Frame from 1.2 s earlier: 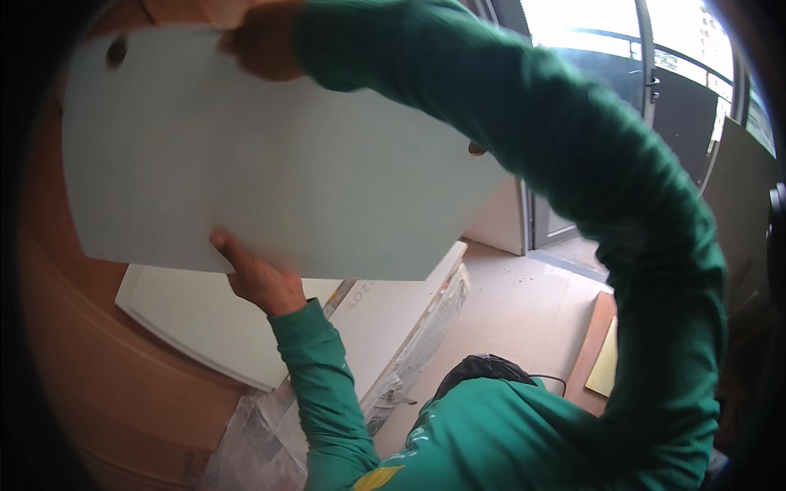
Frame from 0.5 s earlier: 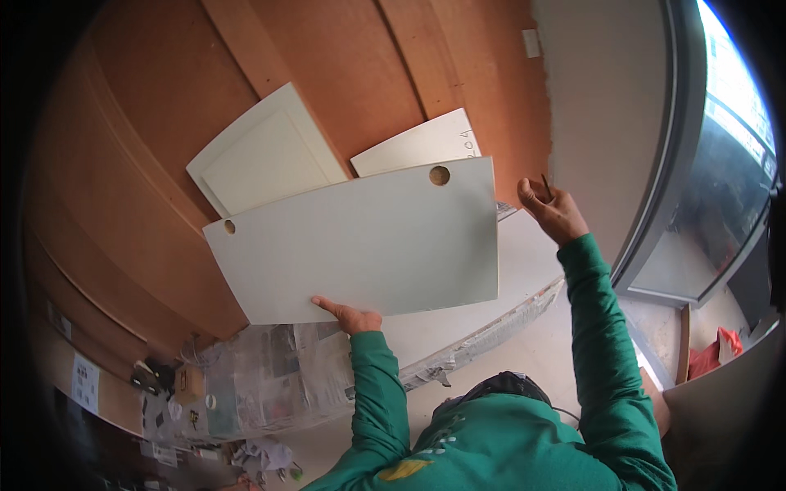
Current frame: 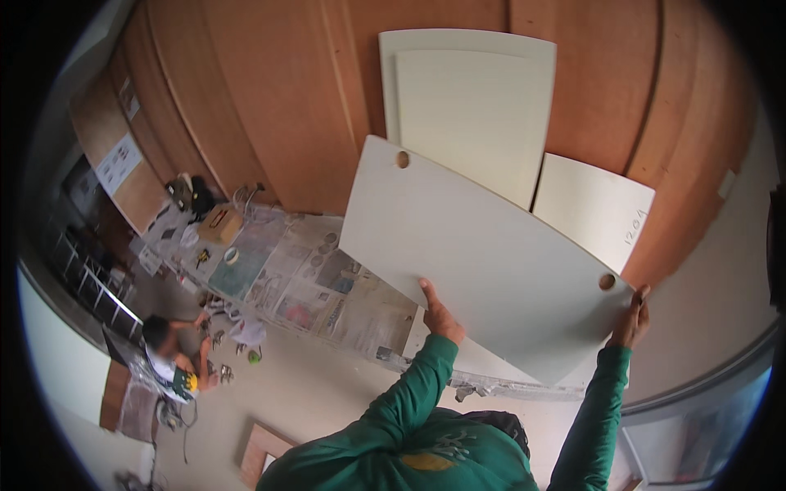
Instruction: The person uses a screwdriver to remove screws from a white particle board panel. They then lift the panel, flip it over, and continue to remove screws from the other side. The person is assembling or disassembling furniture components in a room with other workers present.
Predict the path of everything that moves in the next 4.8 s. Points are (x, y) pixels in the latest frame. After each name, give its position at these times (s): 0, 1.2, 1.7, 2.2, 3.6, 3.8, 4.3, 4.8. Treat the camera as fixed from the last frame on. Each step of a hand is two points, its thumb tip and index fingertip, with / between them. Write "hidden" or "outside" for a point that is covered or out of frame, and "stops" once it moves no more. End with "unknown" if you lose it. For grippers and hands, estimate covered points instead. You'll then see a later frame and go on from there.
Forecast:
white panel with two round hinge holes: (479, 258) (490, 181) (524, 156) (576, 173) (594, 328) (594, 327) (603, 328) (619, 339)
chisel with black and yellow handle: (639, 317) (589, 344) (563, 360) (573, 414) (590, 420) (595, 409) (587, 384) (576, 378)
left hand: (419, 283)/(443, 279) (443, 222)/(440, 220) (458, 207)/(438, 189) (510, 170)/(473, 145) (596, 311)/(582, 281) (594, 309)/(582, 281) (608, 316)/(602, 292) (642, 322)/(635, 298)
right hand: (648, 289)/(631, 290) (639, 318)/(620, 317) (612, 323)/(590, 324) (603, 381)/(598, 383) (593, 417)/(588, 416) (599, 403)/(591, 405) (592, 378)/(582, 386) (583, 368)/(573, 378)

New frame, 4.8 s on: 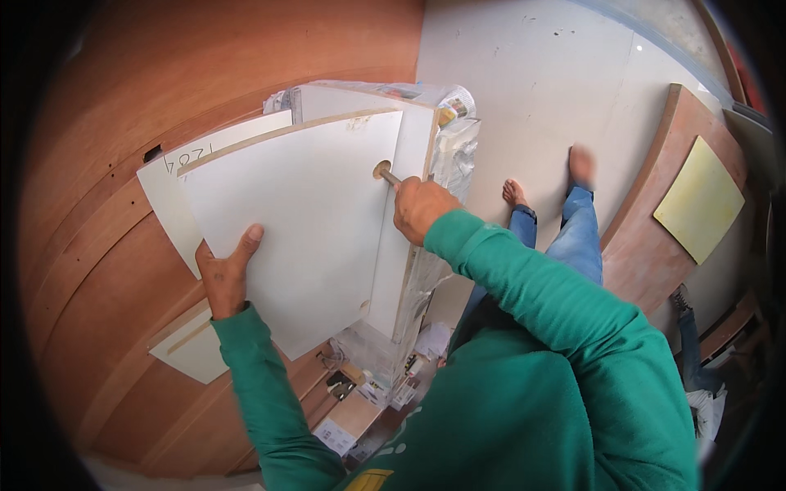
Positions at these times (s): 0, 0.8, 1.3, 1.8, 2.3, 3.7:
white panel with two round hinge holes: (307, 233) (306, 234) (307, 234) (301, 237) (312, 235) (321, 266)
chisel with black and yellow handle: (414, 199) (434, 245) (431, 246) (480, 242) (483, 130) (486, 189)
left hand: (259, 224)/(241, 217) (267, 233)/(248, 226) (269, 236)/(250, 227) (265, 227)/(251, 215) (256, 190)/(229, 169) (260, 211)/(231, 194)
right hand: (396, 191)/(414, 202) (391, 198)/(393, 208) (387, 190)/(394, 195) (431, 189)/(437, 208) (440, 141)/(448, 131) (428, 163)/(438, 175)

